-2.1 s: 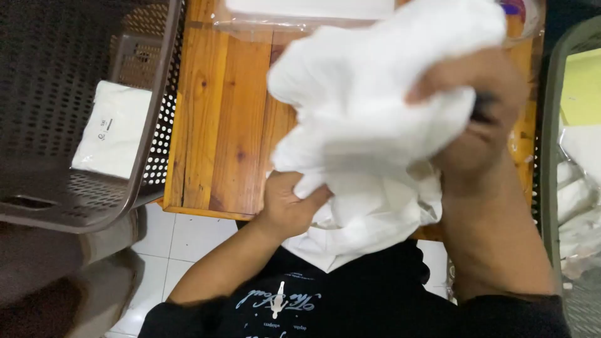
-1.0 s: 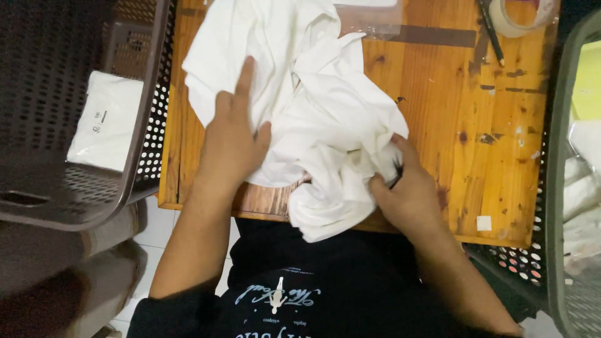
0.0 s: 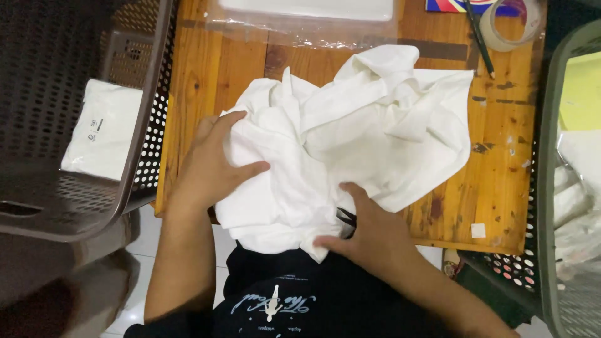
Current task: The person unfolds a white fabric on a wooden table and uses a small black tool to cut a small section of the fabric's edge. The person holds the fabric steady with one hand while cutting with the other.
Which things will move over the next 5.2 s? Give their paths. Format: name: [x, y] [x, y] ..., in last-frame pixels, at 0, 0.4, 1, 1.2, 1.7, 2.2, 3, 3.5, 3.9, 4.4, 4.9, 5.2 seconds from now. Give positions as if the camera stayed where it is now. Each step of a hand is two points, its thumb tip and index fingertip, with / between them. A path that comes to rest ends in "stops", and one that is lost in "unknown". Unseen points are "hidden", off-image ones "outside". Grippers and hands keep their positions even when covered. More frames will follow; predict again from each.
white fabric shirt: [333, 146] [370, 146] [372, 152] [336, 163] [325, 153] [329, 151] [325, 164] [324, 180] [349, 164] [350, 153] stops
small black thread snips: [347, 219] [445, 157] [400, 185] [384, 195] [430, 98] [436, 142] [427, 222] [451, 211] outside [541, 173] [486, 205] [456, 223]
left hand: [266, 166]/[243, 115] [293, 228]/[287, 209] [325, 120]/[337, 99] [254, 112]/[260, 95] [393, 147]/[388, 154] [373, 106]/[374, 104] [256, 182]/[247, 143] [261, 174]/[265, 153] [143, 141]/[151, 116] [306, 171]/[303, 173] [326, 200]/[332, 189] [367, 196]/[373, 211]
right hand: [315, 243]/[344, 187] [424, 172]/[428, 146] [382, 178]/[400, 125] [354, 226]/[357, 157] [415, 115]/[417, 90] [422, 119]/[418, 119] [383, 216]/[402, 193] [418, 223]/[406, 208] [592, 114]/[592, 106] [416, 200]/[436, 167] [398, 203]/[400, 201] [428, 192]/[435, 191]

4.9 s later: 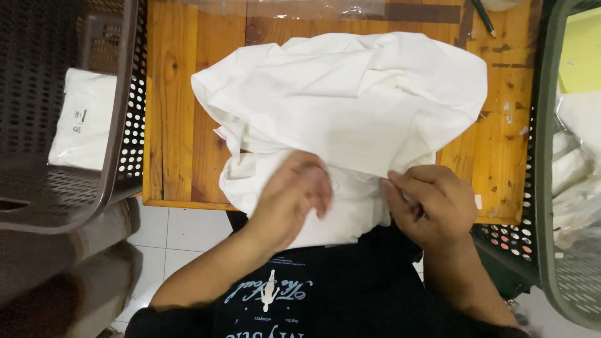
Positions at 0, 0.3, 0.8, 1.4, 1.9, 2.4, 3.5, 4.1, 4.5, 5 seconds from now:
small black thread snips: [482, 172] [451, 192] [467, 173] [426, 224] [415, 227] [414, 221] [441, 233] [421, 236] stops
left hand: [313, 175]/[320, 164] [357, 169]/[364, 185] [373, 197]/[380, 192] [323, 169]/[335, 175] [351, 206]/[332, 159] [347, 222]/[315, 233] [343, 195]/[357, 213] [364, 211]/[367, 216] [357, 188]/[358, 200] [359, 205]/[363, 207]
right hand: [390, 175]/[391, 172] [421, 162]/[429, 160] [430, 165]/[438, 146] [383, 208]/[392, 207] [370, 217]/[381, 207] [376, 212]/[390, 202] [403, 222]/[417, 221] [369, 228]/[390, 210] [373, 221]/[379, 216] [388, 225]/[401, 210]

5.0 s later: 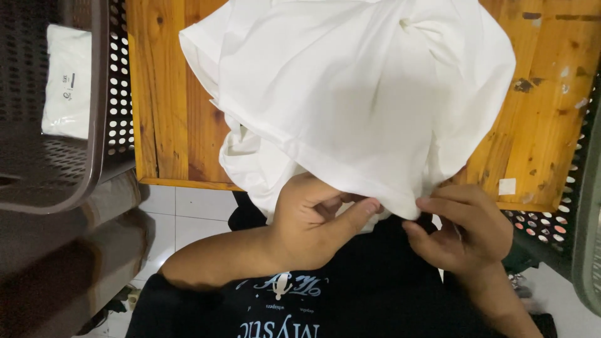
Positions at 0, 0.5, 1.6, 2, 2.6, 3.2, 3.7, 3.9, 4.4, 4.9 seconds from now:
small black thread snips: [445, 232] [445, 232] [440, 216] [438, 217] [430, 192] [430, 188] [429, 184] [428, 182] [430, 204] [396, 206]
left hand: [377, 201]/[382, 203] [375, 201]/[373, 206] [361, 191]/[364, 176] [370, 199]/[369, 201] [370, 199]/[361, 209] [372, 201]/[355, 208] [373, 201]/[364, 201] [373, 202]/[363, 197] [372, 198]/[363, 201] [369, 203]/[359, 180]
right hand: [406, 216]/[424, 201] [381, 214]/[405, 191] [399, 219]/[419, 187] [374, 206]/[411, 191] [387, 187]/[394, 188] [385, 198]/[388, 189] [388, 182]/[394, 182] [387, 179]/[392, 181] [419, 214]/[427, 184] [389, 213]/[406, 192]

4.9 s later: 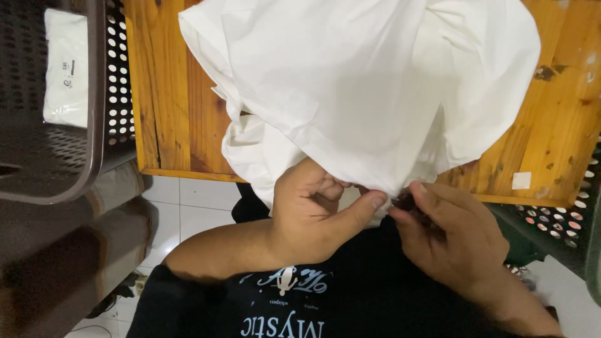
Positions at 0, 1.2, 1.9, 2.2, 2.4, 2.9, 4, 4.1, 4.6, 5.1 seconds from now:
left hand: [379, 199]/[369, 174] [377, 199]/[366, 165] [375, 198]/[361, 172] [374, 196]/[363, 170] [376, 195]/[363, 170] [374, 195]/[360, 179] [379, 197]/[371, 186] [377, 197]/[369, 188] [378, 195]/[368, 187] [380, 198]/[372, 190]

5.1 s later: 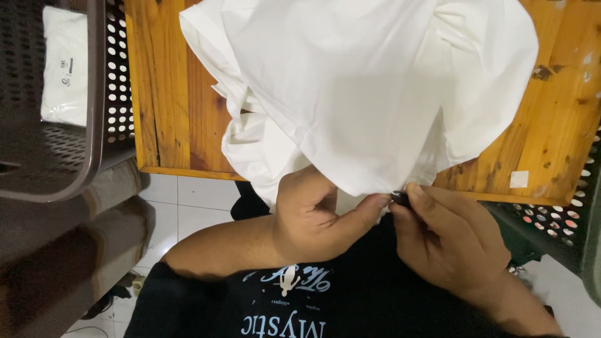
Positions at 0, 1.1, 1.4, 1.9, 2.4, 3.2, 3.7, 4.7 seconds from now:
left hand: [381, 194]/[374, 186] [382, 197]/[368, 194] [380, 194]/[367, 197] [379, 195]/[376, 191] [380, 194]/[379, 195] [384, 199]/[374, 197] [384, 196]/[381, 189] [385, 198]/[375, 196]

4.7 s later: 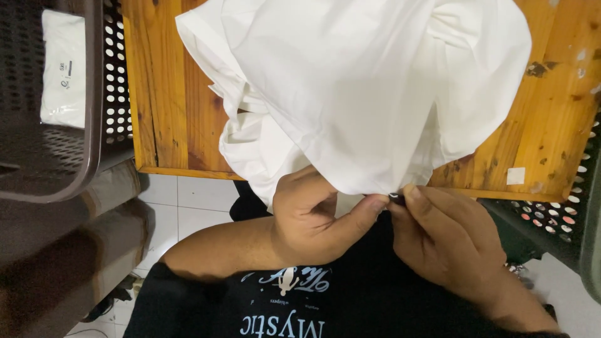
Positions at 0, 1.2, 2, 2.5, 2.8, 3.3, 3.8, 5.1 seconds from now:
small black thread snips: [397, 199] [403, 202] [398, 199] [399, 199] [461, 197] [474, 189] [452, 201] [445, 190]
left hand: [378, 194]/[369, 192] [380, 192]/[370, 190] [379, 194]/[370, 196] [381, 195]/[372, 194] [381, 187]/[376, 188] [383, 186]/[374, 197] [384, 188]/[382, 184] [352, 165]/[358, 158]
right hand: [396, 207]/[411, 189] [400, 214]/[416, 187] [396, 208]/[412, 188] [396, 209]/[412, 189] [409, 198]/[425, 171] [432, 172]/[435, 167] [404, 185]/[410, 182] [397, 194]/[405, 191]

